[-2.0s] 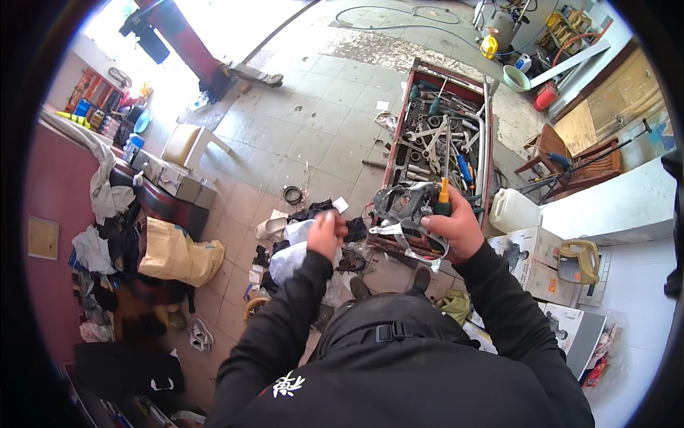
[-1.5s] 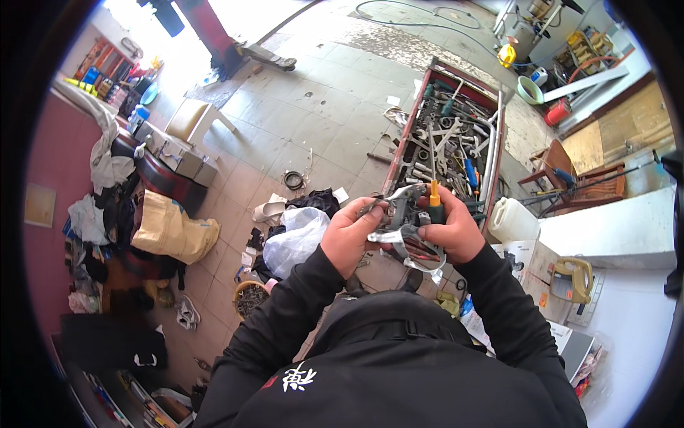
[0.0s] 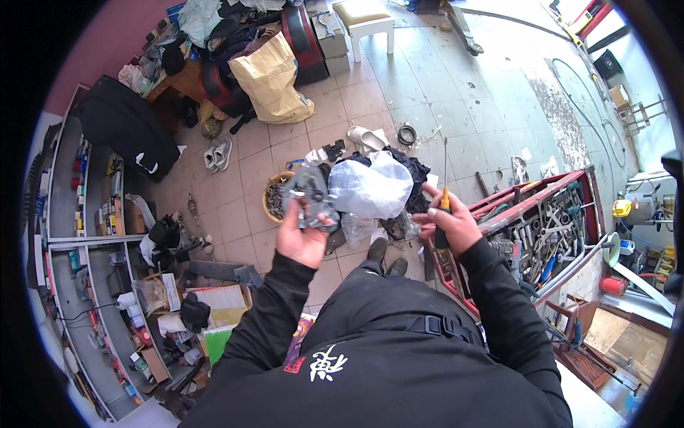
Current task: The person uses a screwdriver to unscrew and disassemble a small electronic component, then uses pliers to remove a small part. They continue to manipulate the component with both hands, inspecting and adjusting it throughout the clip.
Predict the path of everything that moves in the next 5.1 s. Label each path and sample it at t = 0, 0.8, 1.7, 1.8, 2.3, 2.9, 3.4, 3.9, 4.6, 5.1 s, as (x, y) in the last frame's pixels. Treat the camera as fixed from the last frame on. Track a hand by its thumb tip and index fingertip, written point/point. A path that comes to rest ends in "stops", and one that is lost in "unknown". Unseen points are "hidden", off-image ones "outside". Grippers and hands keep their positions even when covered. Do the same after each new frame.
metal bracket with solenoid: (425, 227) (411, 208) (412, 209) (412, 209) (398, 193) (372, 112) (443, 203) (473, 271) (480, 271) (478, 277)
dark grey housing piece: (310, 198) (350, 158) (235, 41) hidden hidden hidden hidden hidden hidden hidden
yellow and green screwdriver: (445, 201) (444, 199) (436, 209) (435, 211) (420, 197) (407, 125) (485, 244) (513, 302) (515, 312) (518, 319)
left hand: (291, 201)/(304, 197) (327, 161)/(339, 161) (254, 32)/(256, 31) (253, 31)/(254, 30) (310, 225)/(315, 234) (343, 74)/(375, 91) (433, 184)/(451, 189) (470, 242)/(481, 260) (472, 244)/(487, 250) (467, 273)/(491, 268)
right hand: (430, 212)/(432, 208) (425, 202)/(422, 188) (419, 215)/(421, 209) (417, 216)/(420, 211) (403, 203)/(406, 198) (377, 127)/(383, 121) (456, 234)/(460, 224) (494, 294)/(492, 279) (489, 303)/(496, 289) (488, 309)/(498, 294)

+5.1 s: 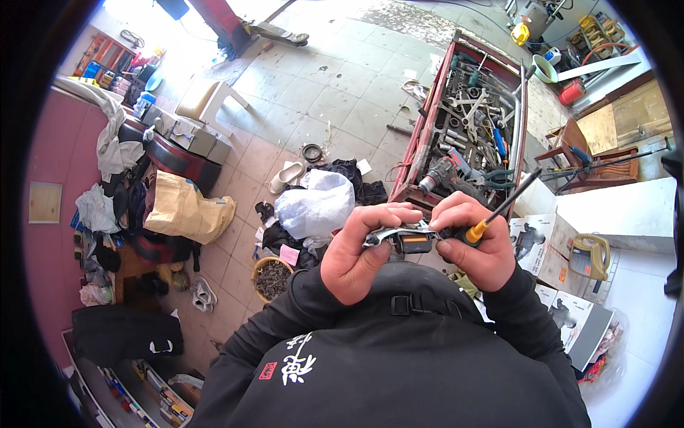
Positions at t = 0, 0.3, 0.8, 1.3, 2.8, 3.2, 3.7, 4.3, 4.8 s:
metal bracket with solenoid: (402, 235) (408, 220) (400, 207) (395, 211) (358, 244) (352, 246) (345, 242) (358, 234) (432, 229)
yellow and green screwdriver: (478, 230) (480, 239) (477, 230) (450, 203) (472, 156) stops
left hand: (388, 242)/(402, 219) (379, 240)/(386, 231) (375, 240)/(380, 234) (382, 216)/(392, 201) (334, 224)/(344, 220) (312, 224)/(339, 225) (323, 214)/(333, 215) (334, 209)/(349, 210) (409, 213)/(414, 209)
right hand: (439, 249)/(436, 230) (442, 244)/(438, 232) (438, 230)/(433, 219) (422, 213)/(418, 205) (499, 151)/(500, 144) (495, 146)/(500, 142) (514, 179)/(517, 173) (501, 201)/(502, 197) (483, 157)/(483, 157)

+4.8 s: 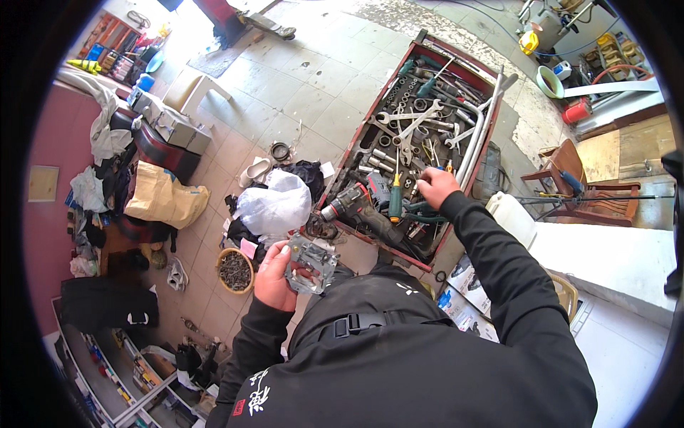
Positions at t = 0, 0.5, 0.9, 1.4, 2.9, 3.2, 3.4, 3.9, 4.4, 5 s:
metal bracket with solenoid: (310, 265) (320, 265) (311, 280) (290, 262) (273, 304) (283, 298) (285, 295) (260, 267) (262, 275) (276, 281)
long green-handled screwdriver: (432, 81) (432, 81) (437, 81) (408, 211) (348, 307) (351, 298) (347, 285) (346, 273) (333, 267) (348, 288)
left hand: (285, 248)/(294, 243) (292, 252)/(303, 246) (291, 267)/(296, 263) (263, 246)/(280, 247) (258, 284)/(271, 297) (268, 274)/(279, 289) (270, 268)/(279, 283) (244, 234)/(256, 250) (252, 243)/(258, 262) (263, 252)/(273, 267)
right hand: (419, 182)/(422, 181) (416, 125)/(423, 114) (419, 86)/(428, 85) (441, 225)/(438, 211) (366, 316)/(381, 300) (366, 302)/(385, 289) (364, 286)/(381, 274) (373, 282)/(387, 263) (365, 264)/(367, 244) (369, 286)/(382, 274)

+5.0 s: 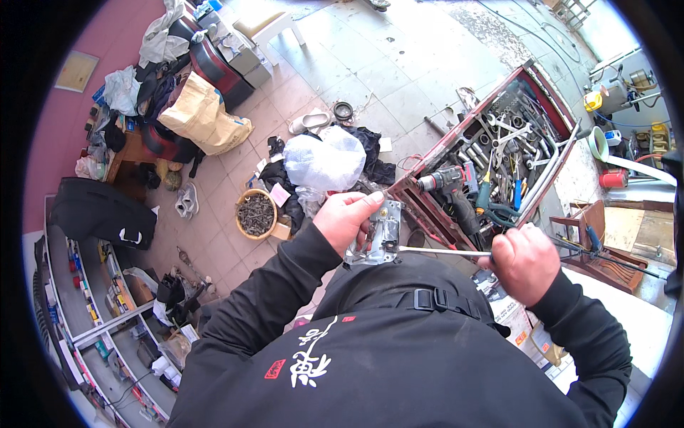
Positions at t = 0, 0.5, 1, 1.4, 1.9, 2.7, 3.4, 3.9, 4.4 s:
metal bracket with solenoid: (376, 232) (375, 241) (380, 235) (380, 238) (383, 204) (389, 207) (385, 202) (385, 197) (379, 193)
long green-handled screwdriver: (483, 255) (470, 275) (478, 263) (469, 274) (478, 251) (466, 261) (468, 256) stops
left hand: (376, 196)/(375, 217) (373, 207)/(373, 226) (381, 202)/(377, 218) (376, 205)/(374, 220) (361, 175)/(373, 187) (383, 185)/(385, 181) (369, 180)/(379, 162) (370, 180)/(376, 154) (343, 157)/(374, 148)
right hand: (485, 260)/(504, 251) (471, 288)/(491, 279) (476, 274)/(494, 266) (465, 285)/(485, 279) (478, 265)/(494, 258) (469, 270)/(470, 288) (464, 272)/(474, 267) (464, 271)/(474, 270) (471, 262)/(472, 269)

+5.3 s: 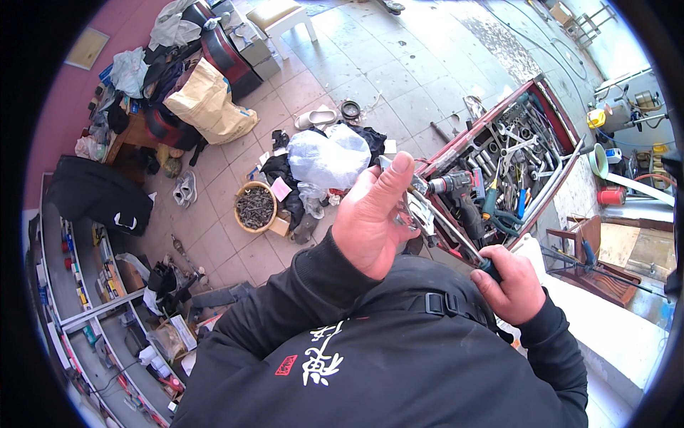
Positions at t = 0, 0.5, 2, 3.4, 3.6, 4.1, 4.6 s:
metal bracket with solenoid: (411, 203) (415, 201) (391, 244) (394, 241) (388, 231) (401, 224) (407, 228)
long green-handled screwdriver: (479, 258) (491, 253) (483, 270) (464, 275) (473, 270) (483, 270) (482, 268)
left hand: (386, 156)/(412, 166) (371, 145)/(413, 167) (366, 204)/(406, 207) (384, 200)/(395, 223) (380, 182)/(380, 211) (390, 186)/(381, 206) (404, 207)/(398, 214)
right hand: (477, 276)/(482, 256) (484, 277)/(486, 263) (481, 287)/(486, 273) (462, 287)/(467, 283) (468, 283)/(479, 279) (473, 287)/(487, 274) (473, 282)/(484, 277)

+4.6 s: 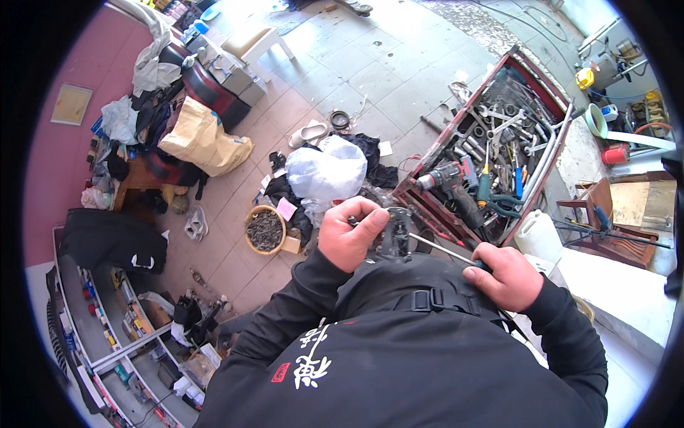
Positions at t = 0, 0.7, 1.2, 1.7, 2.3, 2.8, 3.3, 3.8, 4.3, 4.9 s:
metal bracket with solenoid: (391, 233) (374, 216) (364, 226) (369, 231) (354, 249) (301, 212) (257, 199) (242, 145) (308, 57) (355, 0)
long green-handled screwdriver: (471, 262) (520, 178) (509, 175) (509, 175) (509, 175) (509, 175) hidden hidden hidden hidden
left hand: (383, 213)/(381, 221) (353, 197)/(362, 199) (343, 209)/(350, 214) (349, 218)/(357, 221) (330, 238)/(339, 241) (284, 202)/(290, 204) (244, 192)/(249, 190) (230, 137)/(236, 136) (303, 49)/(307, 53) outside
right hand: (467, 276)/(481, 269) (516, 196)/(525, 179) (513, 217)/(520, 207) (533, 186)/(532, 186) (521, 175)/(530, 181) (535, 192)/(540, 195) (497, 150)/(504, 152) (448, 99)/(453, 100) (481, 127)/(482, 139) (461, 151)/(461, 156)

